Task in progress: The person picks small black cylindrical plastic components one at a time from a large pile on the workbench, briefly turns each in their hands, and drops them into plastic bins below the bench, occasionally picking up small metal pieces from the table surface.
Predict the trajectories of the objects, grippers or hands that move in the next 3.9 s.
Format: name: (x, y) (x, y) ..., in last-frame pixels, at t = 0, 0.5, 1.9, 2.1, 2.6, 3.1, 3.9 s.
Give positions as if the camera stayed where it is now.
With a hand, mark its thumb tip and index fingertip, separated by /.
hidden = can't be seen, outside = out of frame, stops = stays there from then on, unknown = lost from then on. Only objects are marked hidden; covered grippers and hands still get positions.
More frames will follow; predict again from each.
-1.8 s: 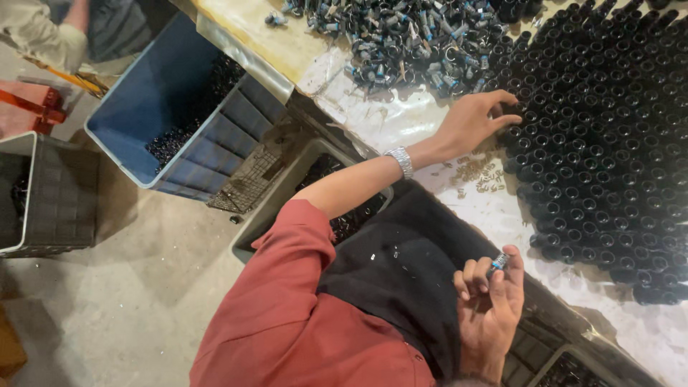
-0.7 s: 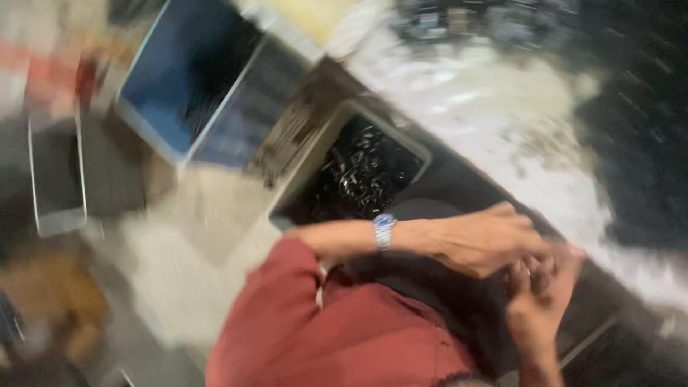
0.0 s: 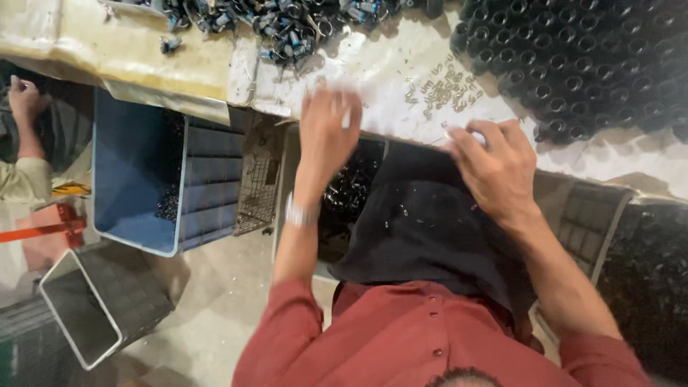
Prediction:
grey and blue insert with metal contacts: hidden (371, 79) (463, 163) (463, 156) (461, 148) (461, 158) (509, 170)
left hand: (354, 103)/(356, 95) (368, 92)/(361, 75) (456, 169)/(459, 160) (449, 161)/(457, 157) (446, 152)/(453, 148) (453, 168)/(451, 162) (446, 100)/(458, 84)
right hand: (448, 146)/(449, 128) (474, 154)/(477, 146) (474, 165)/(485, 162) (491, 151)/(499, 154) (479, 146)/(479, 146) (469, 159)/(477, 155) (508, 184)/(510, 160)

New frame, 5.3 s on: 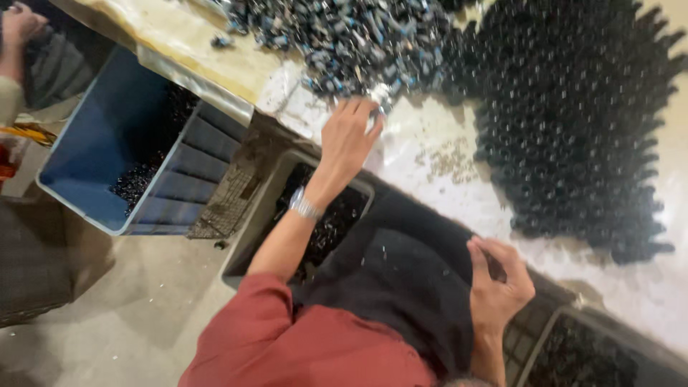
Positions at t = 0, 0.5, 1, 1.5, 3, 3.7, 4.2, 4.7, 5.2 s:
grey and blue insert with metal contacts: (375, 112) (449, 221) (445, 221) (445, 256) (431, 258) hidden hidden hidden hidden
grey and blue insert with metal contacts: hidden hidden hidden hidden hidden hidden (397, 102) (448, 223) (452, 263)
left hand: (381, 121)/(379, 111) (441, 218)/(443, 225) (438, 221)/(440, 226) (430, 162)/(441, 164) (420, 259)/(446, 242) (397, 118)/(390, 108) (397, 116)/(405, 104) (436, 224)/(443, 229) (430, 146)/(447, 143)
right hand: (471, 243)/(480, 240) (457, 225)/(465, 221) (456, 228)/(460, 223) (455, 262)/(457, 254) (429, 267)/(430, 266) (445, 241)/(443, 228) (458, 235)/(461, 228) (454, 229)/(461, 225) (465, 267)/(463, 257)

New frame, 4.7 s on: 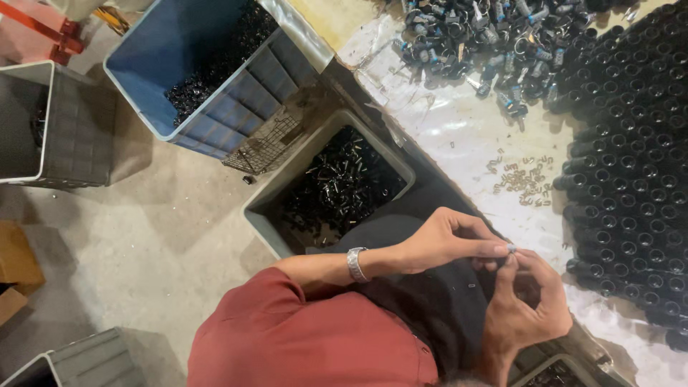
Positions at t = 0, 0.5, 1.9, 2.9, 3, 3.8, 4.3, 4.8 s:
grey and blue insert with metal contacts: (507, 249) (495, 292) (532, 297) (486, 279) (479, 279) (446, 265) hidden hidden
black plastic cylindrical housing: hidden hidden (602, 109) (479, 269) (475, 268) hidden hidden hidden
black plastic cylindrical housing: hidden hidden (529, 153) (529, 153) (529, 153) (529, 153) (529, 153) (437, 160)
left hand: (496, 247)/(499, 254) (515, 158)/(536, 160) (606, 123)/(620, 93) (483, 262)/(520, 223) (480, 262)/(522, 232) (451, 248)/(477, 246) (525, 173)/(554, 140) (447, 168)/(458, 149)
right hand: (511, 258)/(521, 256) (508, 301)/(509, 289) (529, 309)/(539, 295) (493, 292)/(501, 287) (481, 297)/(492, 292) (457, 272)/(461, 247) (496, 314)/(499, 303) (500, 186)/(515, 164)

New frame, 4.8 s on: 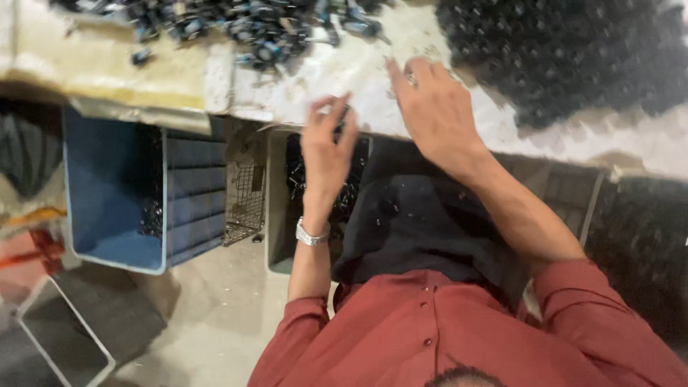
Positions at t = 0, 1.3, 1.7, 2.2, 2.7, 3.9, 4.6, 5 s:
black plastic cylindrical housing: (339, 120) hidden (361, 106) (376, 90) stops
grey and blue insert with metal contacts: hidden hidden hidden hidden (322, 17) (433, 167) (441, 176) (485, 158)
left hand: (352, 119)/(347, 97) (382, 126)/(376, 103) (375, 109)/(365, 91) (340, 42)/(343, 19) (330, 34)/(321, 18) (435, 179)/(427, 160) (426, 181)/(436, 180) (383, 99)/(367, 83)
right hand: (403, 97)/(399, 70) (389, 124)/(378, 110) (422, 128)/(424, 118) (435, 116)/(441, 95) (445, 117)/(444, 106) (447, 169)/(454, 165) (447, 179)/(455, 165) (492, 149)/(480, 151)

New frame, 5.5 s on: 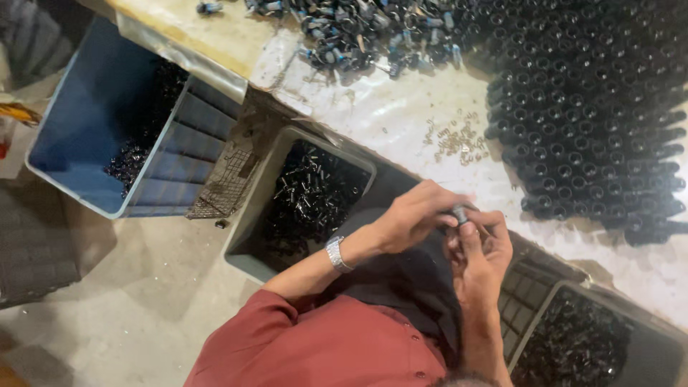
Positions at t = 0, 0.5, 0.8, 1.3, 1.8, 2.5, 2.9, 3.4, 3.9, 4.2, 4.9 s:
grey and blue insert with metal contacts: hidden hidden hidden hidden (418, 121) (450, 225) (460, 236) (507, 229) (467, 234) (418, 240) hidden
grey and blue insert with metal contacts: hidden hidden hidden hidden hidden (390, 100) (390, 100) (390, 100) (390, 100) (390, 100) (407, 111)
left hand: (451, 222)/(463, 197) (435, 227)/(456, 194) (322, 206)/(343, 190) (402, 84)/(406, 78) (409, 123)/(415, 111) (441, 228)/(450, 221) (445, 222)/(454, 220) (487, 179)/(482, 164) (447, 232)/(501, 204) (416, 235)/(436, 199) (409, 115)/(414, 99)
right hand: (468, 225)/(468, 218) (441, 213)/(445, 205) (452, 200)/(455, 188) (473, 183)/(474, 176) (474, 204)/(478, 199) (462, 223)/(473, 220) (467, 240)/(468, 229) (504, 234)/(511, 212) (465, 224)/(471, 224) (458, 237)/(442, 227) (491, 228)/(498, 224)

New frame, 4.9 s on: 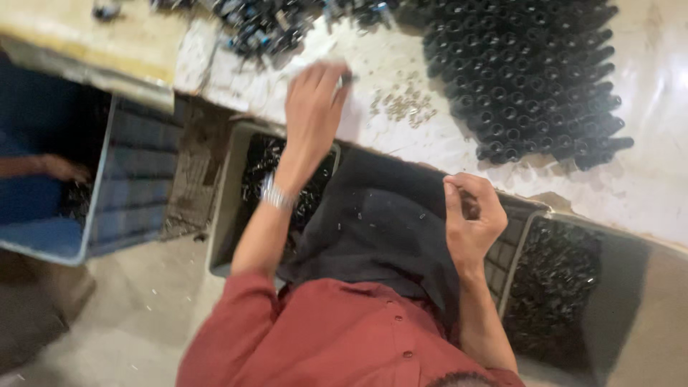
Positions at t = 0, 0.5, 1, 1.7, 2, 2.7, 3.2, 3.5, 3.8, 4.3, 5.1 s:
grey and blue insert with metal contacts: (343, 81) (419, 182) (452, 191) (448, 189) (431, 206) hidden hidden hidden hidden hidden hidden
black plastic cylindrical housing: hidden hidden hidden (429, 177) (419, 196) hidden hidden hidden hidden hidden hidden
grey and blue insert with metal contacts: hidden hidden hidden hidden hidden hidden hidden hidden (364, 104) (429, 182) (451, 181)
left hand: (346, 84)/(345, 67) (409, 188)/(413, 175) (424, 205)/(428, 171) (413, 187)/(440, 163) (409, 199)/(435, 179) (362, 28)/outside (354, 69)/(348, 59) (348, 76)/(347, 64) (371, 112)/(371, 92) (422, 192)/(423, 175) (430, 181)/(433, 155)
right hand: (446, 181)/(451, 176) (426, 183)/(433, 181) (471, 186)/(465, 181) (460, 194)/(459, 188) (419, 199)/(431, 182) (439, 159)/(442, 150) (431, 151)/(433, 146) (451, 159)/(449, 157) (439, 167)/(439, 160) (438, 179)/(444, 179) (468, 180)/(463, 175)

